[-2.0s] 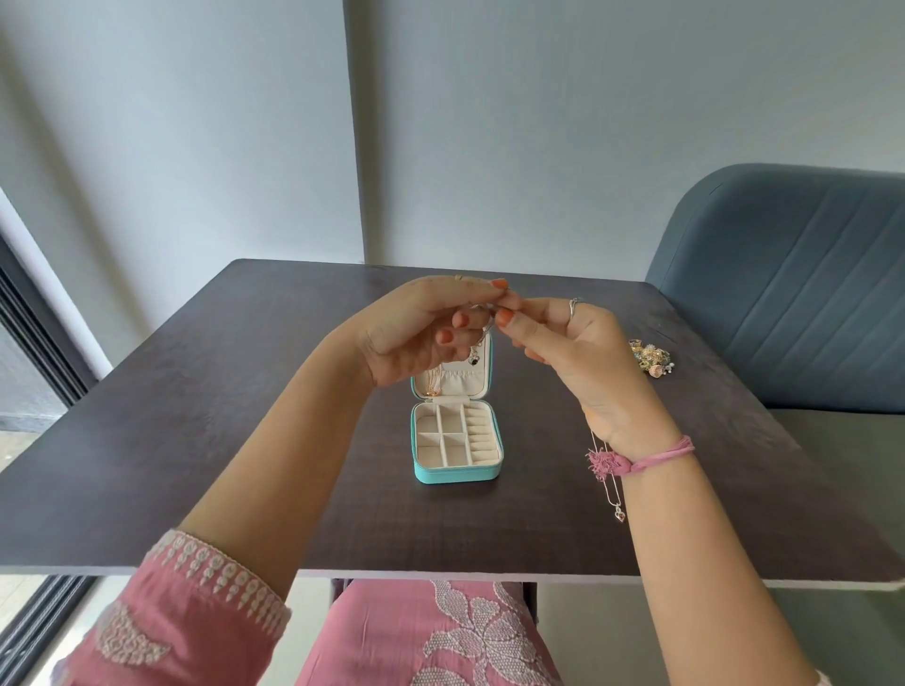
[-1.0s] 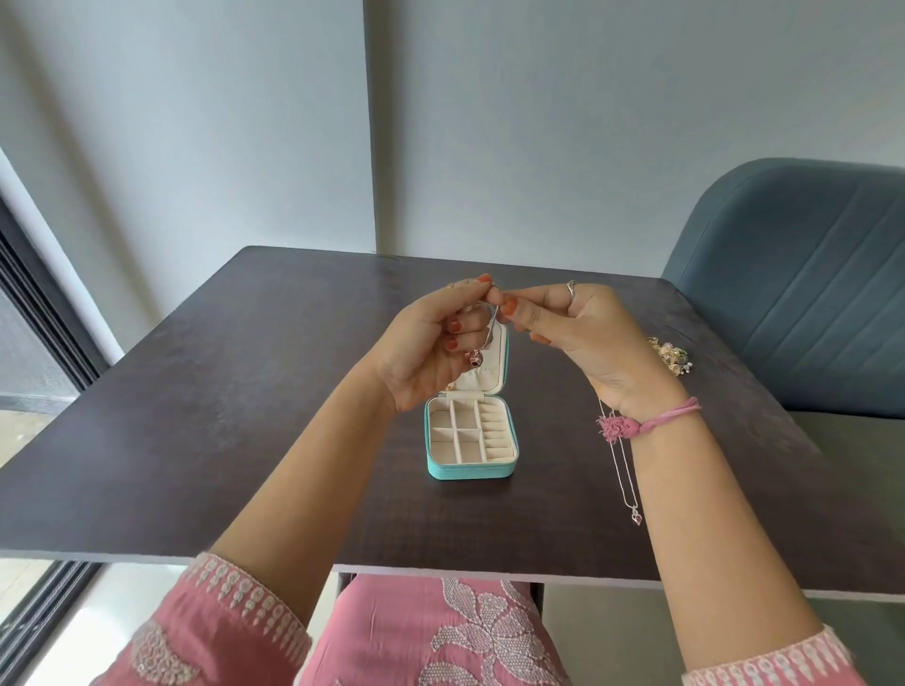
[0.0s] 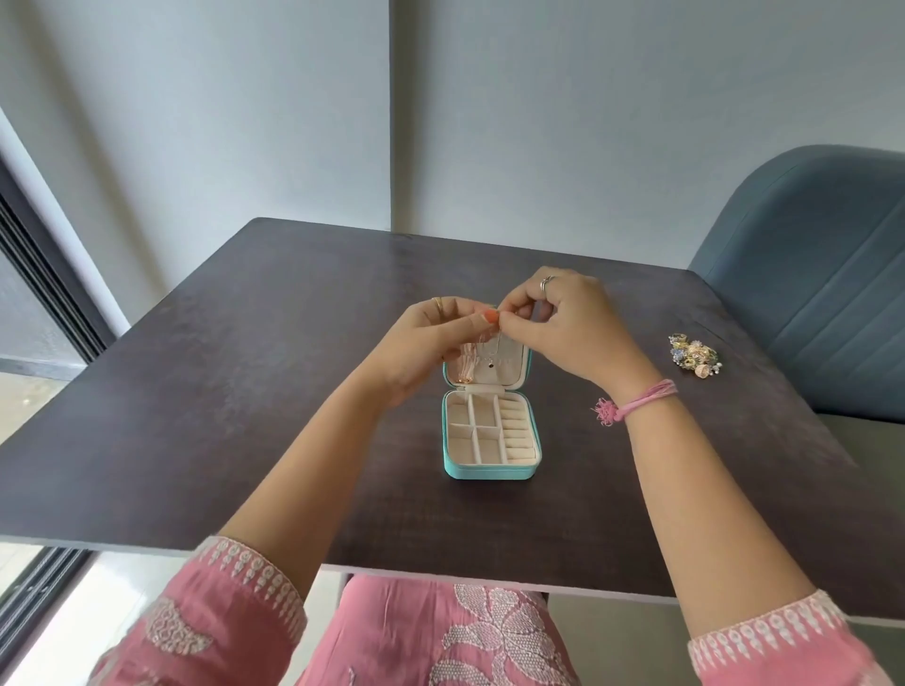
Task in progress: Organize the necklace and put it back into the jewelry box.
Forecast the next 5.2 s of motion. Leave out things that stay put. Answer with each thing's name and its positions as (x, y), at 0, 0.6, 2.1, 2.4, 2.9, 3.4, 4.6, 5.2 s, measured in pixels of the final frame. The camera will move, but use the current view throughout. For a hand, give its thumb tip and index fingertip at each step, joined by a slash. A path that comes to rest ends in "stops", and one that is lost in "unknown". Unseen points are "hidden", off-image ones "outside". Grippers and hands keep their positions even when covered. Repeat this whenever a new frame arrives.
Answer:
left hand: (491, 317)/(500, 321) (497, 329)/(486, 333) (487, 326)/(487, 326) (486, 325)/(481, 322) (483, 324)/(481, 326) (489, 326)/(445, 313) (475, 370)/(454, 325) (467, 378)/(450, 324)
right hand: (496, 310)/(496, 319) (501, 325)/(501, 332) (505, 330)/(503, 334) (506, 327)/(506, 332) (505, 327)/(507, 329) (498, 330)/(544, 322) (505, 369)/(543, 316) (509, 368)/(540, 319)

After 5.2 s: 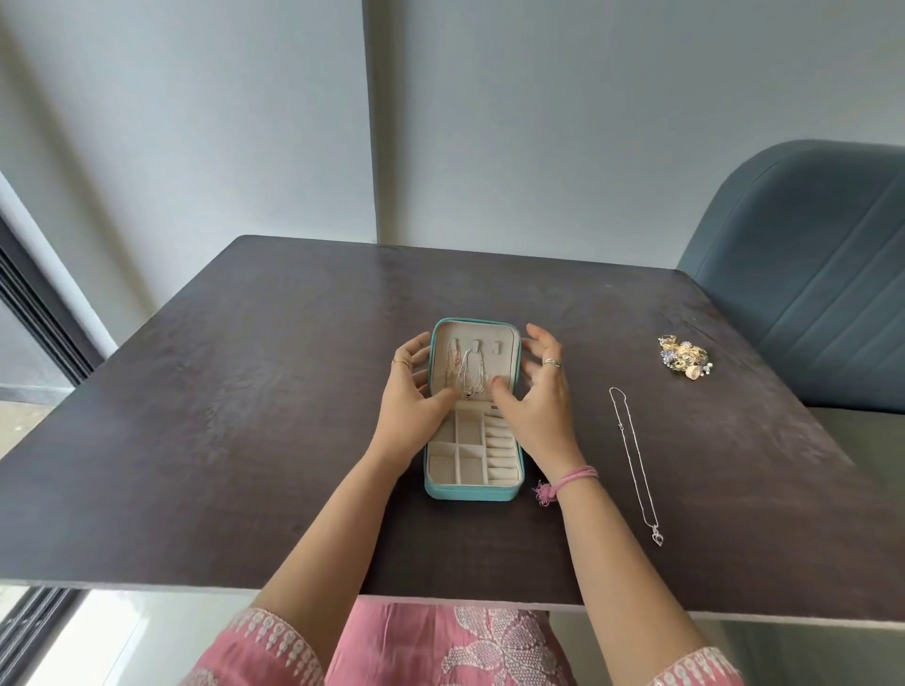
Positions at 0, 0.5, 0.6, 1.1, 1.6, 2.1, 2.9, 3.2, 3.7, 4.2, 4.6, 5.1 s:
turquoise jewelry box: (474, 410) (475, 413) (499, 428) stops
silver necklace with pink heart pendant: (635, 463) (635, 463) (635, 463) (635, 463) (635, 465) (639, 444) (662, 418) (618, 386) (627, 405) (677, 363) (664, 364) (621, 334)
left hand: (454, 392)/(434, 338) (440, 375)/(410, 330) (425, 367)/(399, 320) (511, 331)/(516, 285) (546, 347)/(560, 310) (579, 342)/(593, 309) (630, 278)/(647, 301) (589, 257)/(616, 254) (612, 280)/(629, 275) (633, 296)/(665, 326) (625, 264)/(668, 298) (579, 264)/(605, 249)
right hand: (496, 380)/(525, 329) (513, 374)/(536, 332) (531, 368)/(546, 329) (634, 390)/(626, 394) (626, 396)/(628, 385) (634, 339)/(620, 354) (645, 282)/(631, 289) (618, 336)/(613, 329) (598, 377)/(587, 372) (652, 275)/(642, 295) (645, 289)/(629, 297) (584, 371)/(578, 368)

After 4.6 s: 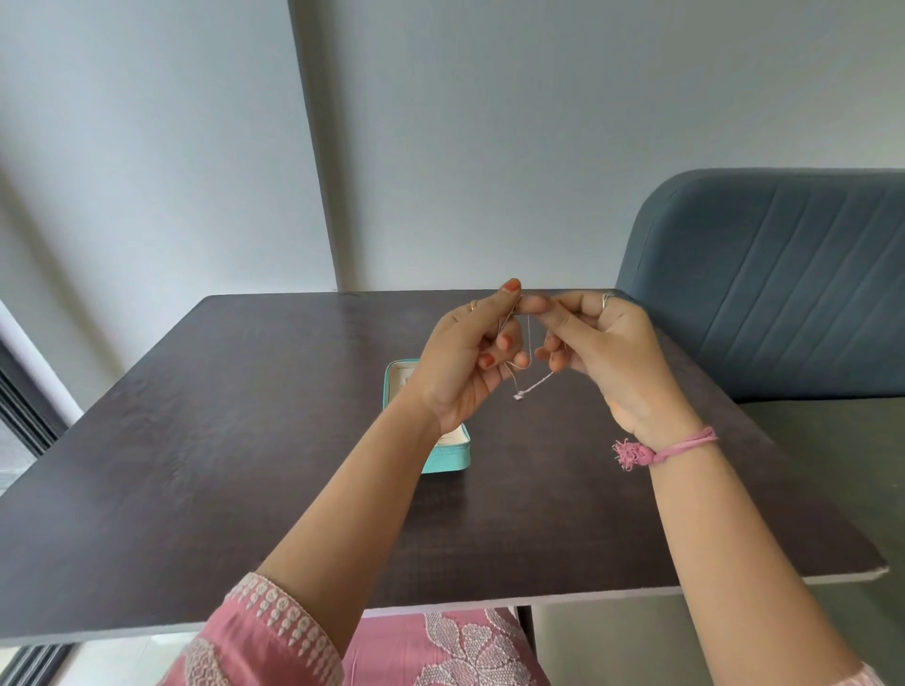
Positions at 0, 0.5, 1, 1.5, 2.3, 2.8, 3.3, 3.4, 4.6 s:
silver necklace with pink heart pendant: (525, 356) (502, 339) (510, 354) (505, 374) (485, 357) (483, 359) (483, 372) (482, 373) (493, 339)
left hand: (516, 285)/(550, 309) (483, 289)/(505, 275) (511, 332)/(524, 318) (517, 334)/(510, 368) (494, 321)/(521, 349) (492, 321)/(514, 349) (498, 338)/(510, 358) (497, 340)/(513, 358) (491, 312)/(500, 320)
right hand: (535, 303)/(528, 312) (502, 378)/(498, 377) (516, 366)/(509, 366) (515, 358)/(507, 358) (507, 363)/(495, 355) (505, 355)/(494, 326) (494, 370)/(491, 337) (496, 370)/(493, 337) (495, 366)/(506, 339)

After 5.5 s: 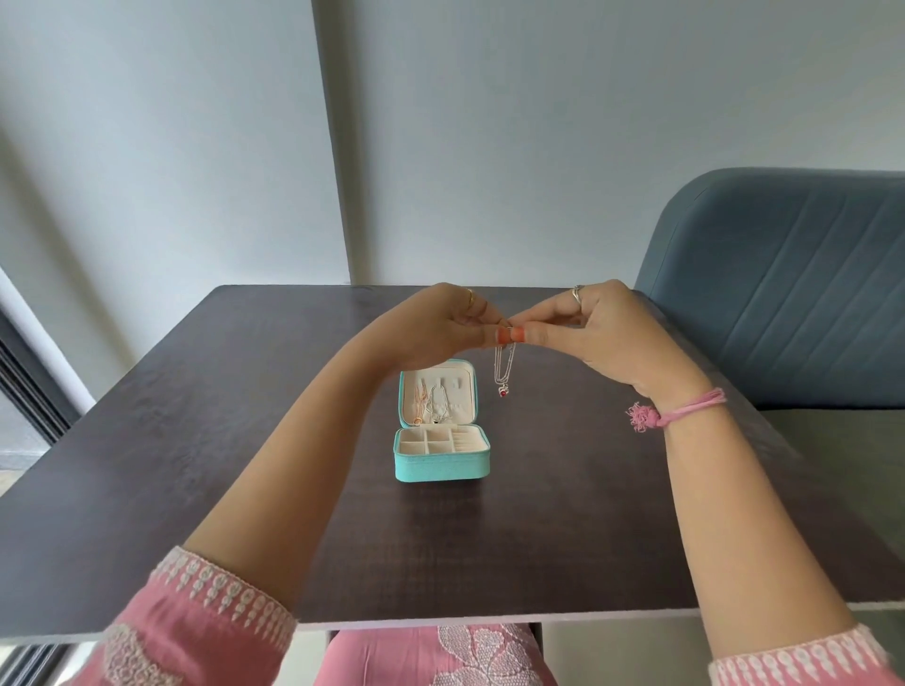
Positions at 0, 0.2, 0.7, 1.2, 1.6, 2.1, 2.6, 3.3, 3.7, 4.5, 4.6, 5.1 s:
silver necklace with pink heart pendant: (503, 365) (496, 364) (488, 364) (477, 362) (468, 363) (462, 390) (457, 395) stops
left hand: (516, 335)/(511, 340) (507, 338)/(503, 341) (491, 339)/(490, 339) (416, 345)/(389, 358) (434, 353)/(413, 366) (441, 359)/(419, 346) (442, 355)/(428, 346) (450, 369)/(435, 355) (449, 368)/(438, 356) (449, 376)/(436, 358) (448, 378)/(434, 357) (449, 398)/(433, 379)
right hand: (513, 331)/(508, 321) (508, 333)/(503, 329) (498, 338)/(497, 341) (483, 335)/(482, 342) (474, 340)/(474, 344) (468, 369)/(468, 371) (465, 370)/(468, 364) (464, 366)/(466, 362) (463, 363)/(465, 358) (464, 367)/(485, 352) (462, 373)/(482, 354) (471, 403)/(473, 355)

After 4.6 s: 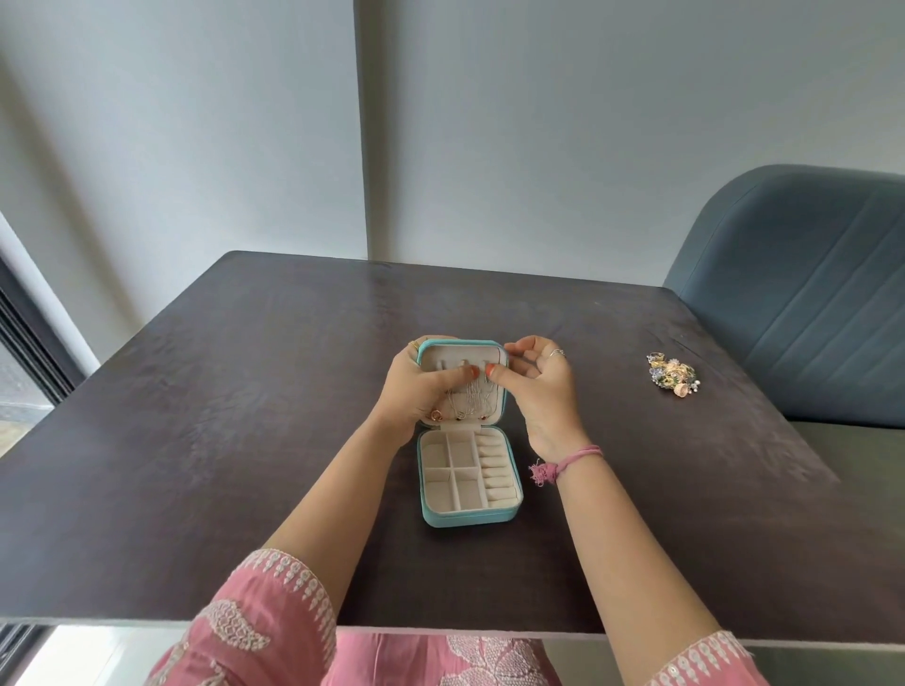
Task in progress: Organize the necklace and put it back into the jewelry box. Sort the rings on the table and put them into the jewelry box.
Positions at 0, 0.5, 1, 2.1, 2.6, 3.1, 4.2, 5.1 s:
turquoise jewelry box: (467, 430) (466, 432) (466, 432) (457, 427) (458, 422) (454, 414) stops
pile of ornate rings: (673, 375) (673, 375) (673, 375) (673, 375) (673, 375) (673, 375) (673, 375) (665, 398)
left hand: (476, 372)/(461, 348) (474, 393)/(457, 370) (480, 384)/(456, 365) (411, 373)/(442, 366) (402, 349)/(391, 331) (448, 297)/(435, 270) (658, 364)/(639, 344) (663, 371)/(666, 367)
right hand: (490, 368)/(514, 349) (497, 400)/(504, 349) (497, 399)/(505, 349) (495, 376)/(490, 356) (504, 376)/(504, 356) (530, 372)/(527, 349) (709, 369)/(695, 356) (682, 369)/(662, 364)

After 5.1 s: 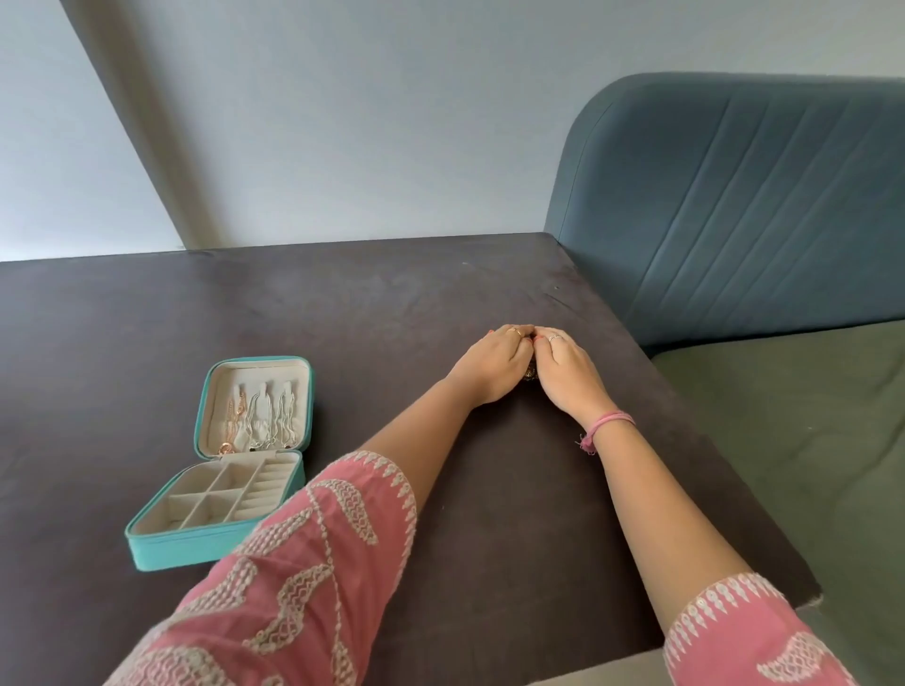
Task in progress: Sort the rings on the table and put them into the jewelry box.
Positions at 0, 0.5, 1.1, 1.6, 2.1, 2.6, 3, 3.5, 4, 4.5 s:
pile of ornate rings: (532, 368) (510, 434) (495, 476) (505, 479) stops
small gold ring: hidden hidden (473, 447) (473, 447) (477, 438) (452, 434) (407, 432) (384, 427) stops
left hand: (522, 339)/(531, 331) (493, 404)/(507, 385) (437, 439)/(455, 411) (408, 477)/(400, 423) (406, 478)/(407, 433) (437, 448)/(439, 401) (407, 454)/(405, 418) (395, 518)/(410, 505) (402, 521)/(418, 508) (464, 494)/(460, 456)
right hand: (543, 334)/(527, 329) (523, 403)/(504, 387) (521, 442)/(496, 418) (495, 427)/(470, 424) (491, 430)/(477, 434) (463, 436)/(452, 431) (417, 428)/(413, 429) (394, 418)/(391, 423) (466, 429)/(459, 434) (477, 448)/(478, 454)

